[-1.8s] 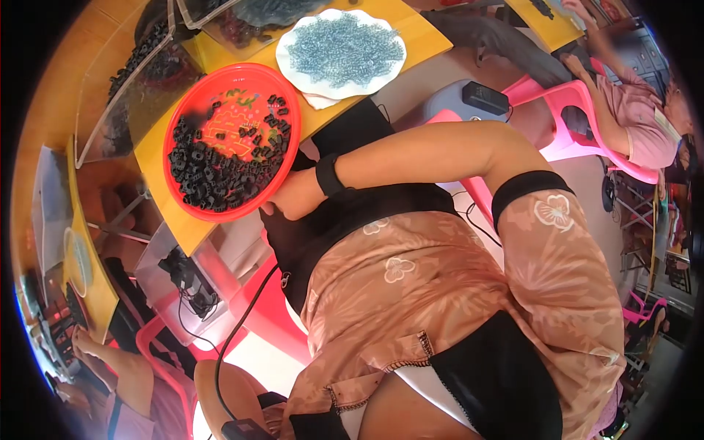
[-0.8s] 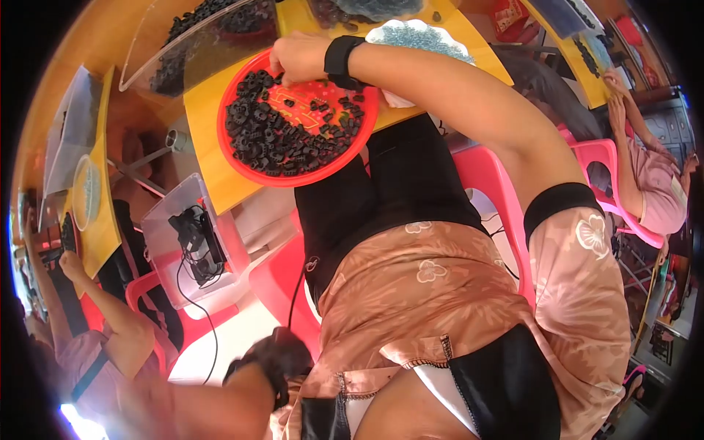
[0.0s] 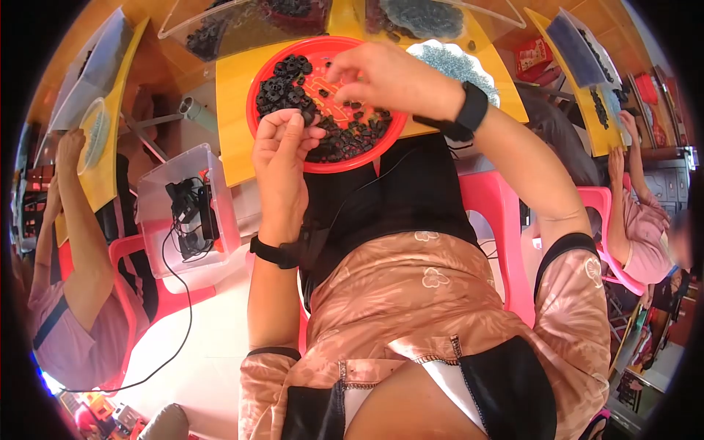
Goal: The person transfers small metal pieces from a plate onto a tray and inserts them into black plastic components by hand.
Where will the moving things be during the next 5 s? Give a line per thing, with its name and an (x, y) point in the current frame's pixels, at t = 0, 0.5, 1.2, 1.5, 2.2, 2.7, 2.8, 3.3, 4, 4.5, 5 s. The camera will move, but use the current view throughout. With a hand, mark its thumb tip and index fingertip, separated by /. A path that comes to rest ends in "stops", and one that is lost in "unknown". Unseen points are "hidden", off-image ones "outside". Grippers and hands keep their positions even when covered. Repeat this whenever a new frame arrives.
black plastic ring component: (306, 117) (308, 115) (312, 117) (313, 117) (325, 124) (316, 122) (313, 119) (302, 115) stops
left hand: (294, 118)/(296, 112) (296, 118)/(299, 108) (302, 120)/(302, 103) (307, 121)/(305, 104) (321, 129)/(308, 101) (313, 124)/(300, 102) (309, 123)/(298, 101) (294, 121)/(289, 101) stops
right hand: (345, 98)/(342, 87) (356, 94)/(362, 90) (336, 108)/(339, 106) (331, 130)/(329, 122) (342, 111)/(330, 98) (332, 134)/(308, 111) (326, 130)/(319, 113) outside outside/(546, 425) outside/(559, 418) outside/(573, 423)

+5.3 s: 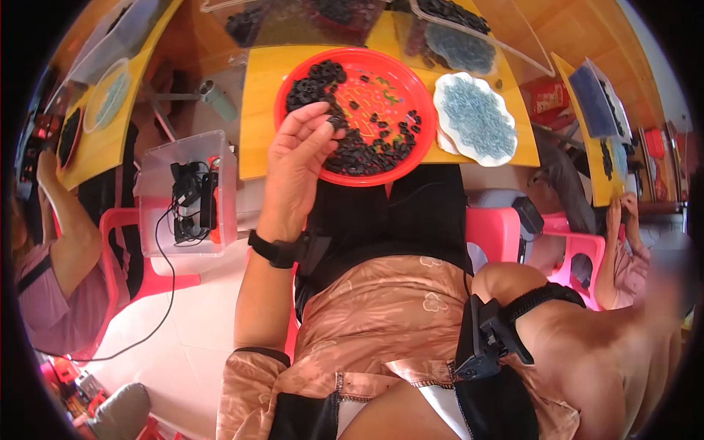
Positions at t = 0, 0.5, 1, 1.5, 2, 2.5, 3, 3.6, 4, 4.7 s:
black plastic ring component: (336, 123) (334, 123) (335, 124) (345, 126) (360, 135) (360, 137) (363, 140) (363, 138) (372, 144) (380, 151)
left hand: (327, 126)/(324, 106) (326, 126)/(323, 106) (328, 127)/(327, 108) (337, 131)/(339, 113) (353, 139)/(354, 120) (357, 141)/(352, 121) (363, 145)/(354, 119) (360, 144)/(359, 128) (363, 147)/(365, 133) (372, 154)/(375, 141)

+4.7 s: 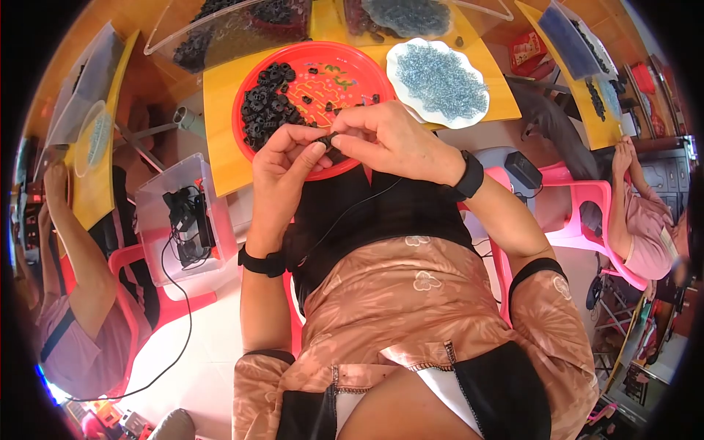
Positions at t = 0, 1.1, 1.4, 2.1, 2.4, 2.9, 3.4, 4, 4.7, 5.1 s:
black plastic ring component: (327, 141) (346, 155) (350, 165) (361, 166) hidden hidden hidden hidden hidden hidden
left hand: (320, 146)/(321, 132) (340, 159)/(341, 149) (343, 166)/(345, 156) (359, 172)/(353, 149) (310, 136)/(300, 123) (263, 132)/(256, 124) stops
right hand: (342, 142)/(346, 142) (363, 157)/(365, 160) (358, 171)/(368, 171) (372, 175)/(373, 171) (398, 9)/(399, 11) (339, 101)/(337, 97) (323, 113)/(309, 112) (542, 436)/(539, 396) unknown

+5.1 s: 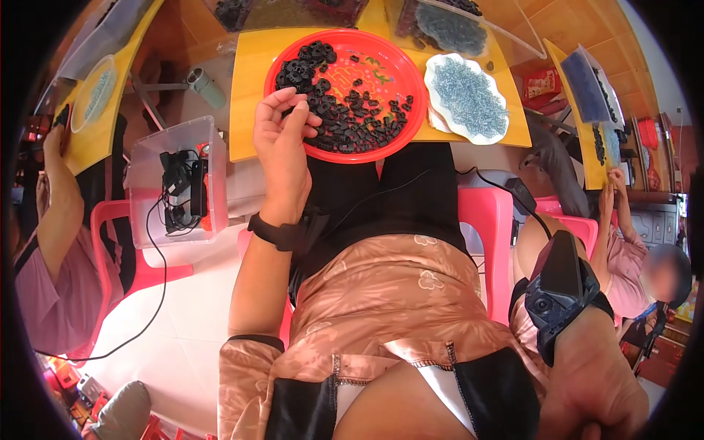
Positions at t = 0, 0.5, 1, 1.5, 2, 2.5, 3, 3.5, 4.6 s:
right hand: outside outside (495, 202)/(528, 196) (398, 332)/(402, 348) (377, 331)/(392, 315) (366, 100)/(360, 96) (358, 106)/(362, 94) (394, 84)/(393, 66) (389, 102)/(393, 101)

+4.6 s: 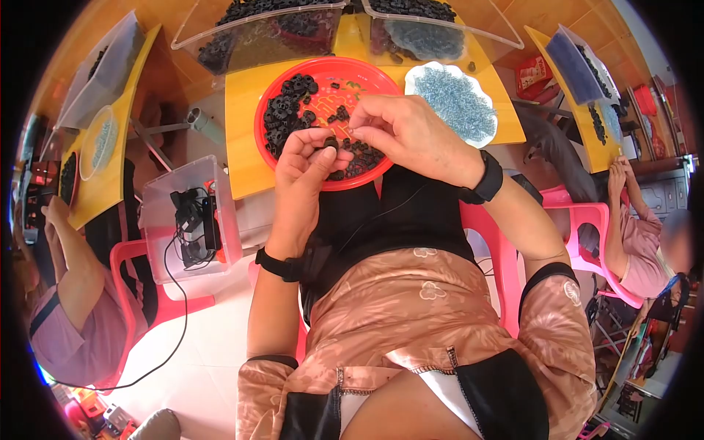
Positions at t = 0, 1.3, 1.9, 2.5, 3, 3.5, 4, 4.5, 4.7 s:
black plastic ring component: (331, 144) (341, 148) (341, 147) (345, 150) (350, 152) (356, 155) (365, 167) (374, 167) (377, 155)
left hand: (331, 148)/(332, 133) (334, 152)/(334, 140) (333, 150)/(333, 139) (344, 153)/(346, 144) (348, 154)/(349, 147) (354, 157)/(356, 151) (363, 169)/(365, 161) (370, 173)/(370, 163) (366, 166)/(363, 149)
right hand: (362, 130)/(366, 128) (337, 81)/(339, 75) (359, 140)/(349, 135) (367, 148)/(360, 141) (369, 152)/(369, 151) (375, 155)/(373, 157) (376, 173)/(378, 169) (388, 174)/(386, 173) (393, 153)/(391, 152)

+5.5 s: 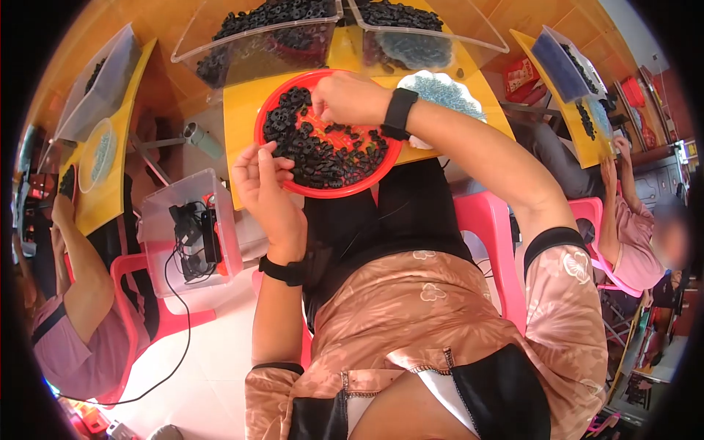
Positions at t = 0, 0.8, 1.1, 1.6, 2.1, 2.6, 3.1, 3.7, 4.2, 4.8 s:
black plastic ring component: hidden (311, 138) (319, 147) (317, 157) (317, 154) (327, 150) (322, 150) (301, 143) (312, 144) (328, 150)
left hand: (263, 151)/(260, 144) (314, 147)/(311, 139) (314, 147)/(315, 143) (306, 147)/(320, 142) (308, 152)/(321, 134) (322, 153)/(309, 125) (320, 152)/(308, 128) (295, 147)/(295, 134) (305, 149)/(308, 135) (323, 152)/(322, 138)
right hand: (328, 116)/(323, 111) (317, 144)/(318, 134) (329, 138)/(323, 141) (359, 87)/(355, 85) (341, 99)/(343, 95) (343, 140)/(339, 145) (346, 167)/(333, 151) (348, 119)/(353, 115) (343, 122)/(341, 119) (346, 143)/(332, 133)

